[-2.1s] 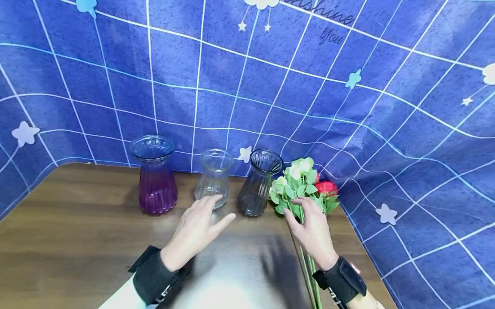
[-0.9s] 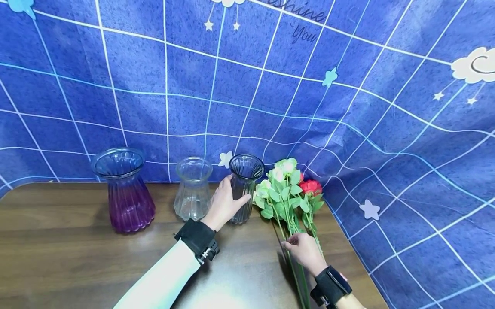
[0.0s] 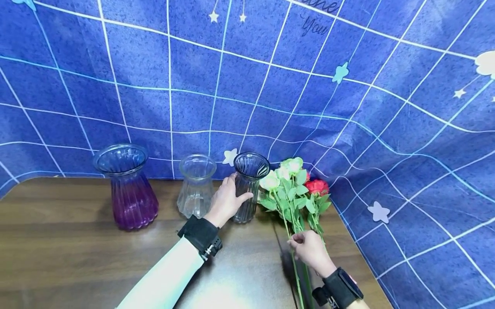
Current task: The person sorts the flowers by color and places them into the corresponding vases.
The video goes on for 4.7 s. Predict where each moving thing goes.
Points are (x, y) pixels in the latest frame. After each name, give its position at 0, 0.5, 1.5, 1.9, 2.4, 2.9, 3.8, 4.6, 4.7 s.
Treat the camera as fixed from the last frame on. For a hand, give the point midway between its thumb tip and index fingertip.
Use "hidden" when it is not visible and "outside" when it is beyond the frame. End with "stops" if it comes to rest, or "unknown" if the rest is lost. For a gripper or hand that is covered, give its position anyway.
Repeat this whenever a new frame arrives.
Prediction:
white-green rose: (285, 219) (304, 192) (332, 104) (340, 78) (337, 71) (319, 77) (284, 130) (281, 147) (281, 147)
right hand: (283, 243) (298, 216) (310, 133) (314, 105) (310, 96) (292, 109) (267, 147) (262, 162) (261, 163)

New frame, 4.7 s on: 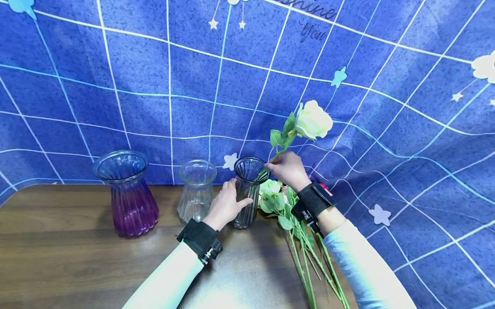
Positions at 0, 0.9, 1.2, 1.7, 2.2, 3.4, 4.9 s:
white-green rose: (298, 226) (298, 226) (298, 226) (298, 226) (299, 226) (314, 219) (355, 109)
right hand: (262, 167) (273, 177) (288, 197) (298, 222) (295, 230) (307, 217) (335, 121)

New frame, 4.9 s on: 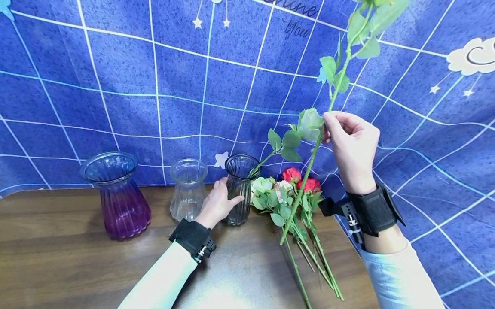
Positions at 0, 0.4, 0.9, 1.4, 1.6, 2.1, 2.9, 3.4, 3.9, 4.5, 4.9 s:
white-green rose: (333, 103) (321, 81) (322, 61) (322, 57) (319, 59) (304, 76) (290, 106) (287, 131) (288, 139) (283, 136) (284, 135)
right hand: (318, 117) (307, 93) (307, 70) (306, 66) (304, 68) (286, 93) (266, 131) (263, 151) (261, 159) (260, 155) (260, 154)

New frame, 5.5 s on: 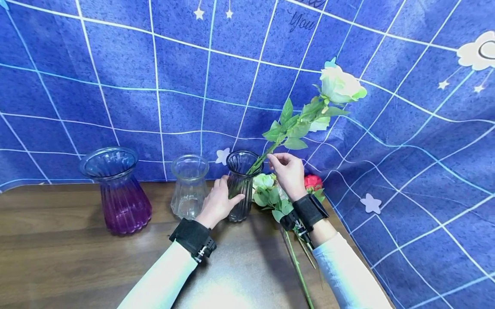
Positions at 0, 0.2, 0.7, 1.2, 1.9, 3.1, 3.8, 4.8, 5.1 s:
white-green rose: (285, 227) (285, 227) (285, 227) (285, 227) (286, 228) (304, 223) (355, 179) (334, 97) (326, 93)
right hand: (263, 157) (265, 161) (281, 182) (288, 213) (283, 238) (299, 221) (343, 181) (320, 102) (313, 98)

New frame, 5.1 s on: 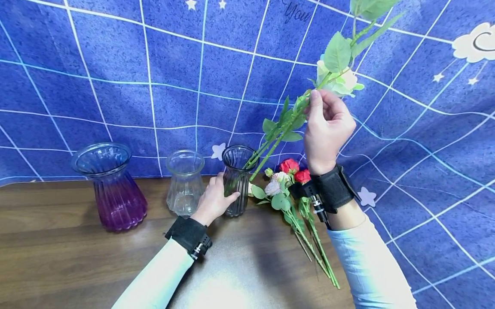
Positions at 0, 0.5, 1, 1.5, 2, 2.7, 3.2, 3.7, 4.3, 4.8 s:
white-green rose: (321, 86) (311, 77) (302, 87) (298, 99) (291, 115) (279, 129) (278, 136) (273, 141) stops
right hand: (308, 92) (297, 83) (288, 93) (281, 112) (273, 128) (257, 147) (253, 156) (249, 161) (250, 162) (258, 167)

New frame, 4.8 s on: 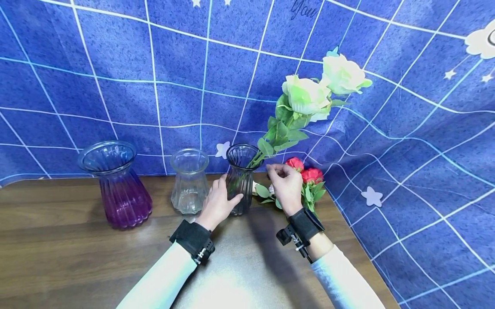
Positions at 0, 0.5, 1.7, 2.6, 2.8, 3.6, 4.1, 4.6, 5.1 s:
pale pink flower: (294, 211) (294, 211) (294, 211) (294, 211) (296, 212) (295, 211) (298, 207) (311, 201) (332, 191)
left hand: (228, 183) (224, 190) (189, 188) (178, 185) stops
right hand: (263, 166) (280, 172) (303, 204) (296, 227) (295, 227) (295, 225) (297, 218) (307, 209) (322, 203)

